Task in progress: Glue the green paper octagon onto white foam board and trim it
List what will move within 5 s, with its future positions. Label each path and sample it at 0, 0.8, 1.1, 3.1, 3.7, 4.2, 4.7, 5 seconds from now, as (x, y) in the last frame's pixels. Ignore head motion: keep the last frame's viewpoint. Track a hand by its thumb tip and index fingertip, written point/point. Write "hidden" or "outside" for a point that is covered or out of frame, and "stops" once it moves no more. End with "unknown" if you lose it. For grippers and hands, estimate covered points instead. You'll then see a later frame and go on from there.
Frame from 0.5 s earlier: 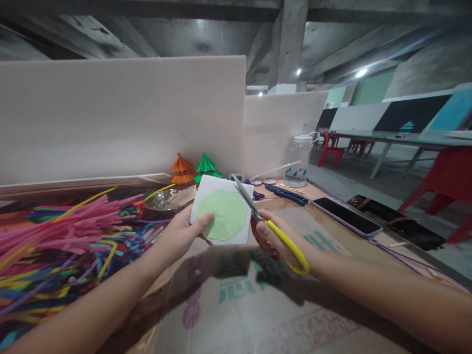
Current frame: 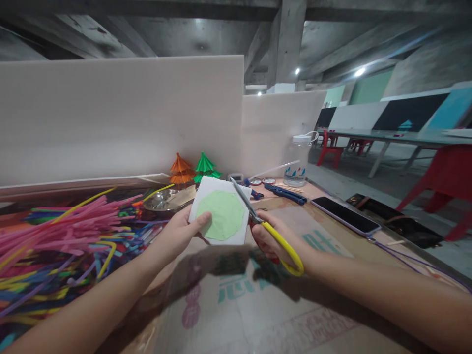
white foam board with green paper octagon: (221, 212) (199, 194) (189, 188) (194, 189) (197, 191) (199, 194) (210, 204) (200, 200)
scissors with red and yellow handles: (263, 224) (265, 215) (267, 215) (265, 222) (265, 222) (265, 222) (267, 221) (263, 204)
left hand: (215, 213)/(213, 210) (194, 195)/(195, 192) (184, 187)/(186, 185) (187, 189)/(190, 184) (190, 191)/(193, 188) (194, 194)/(194, 193) (204, 208)/(203, 199) (189, 188)/(195, 186)
right hand: (250, 224)/(249, 226) (252, 213)/(251, 217) (262, 219)/(256, 207) unknown

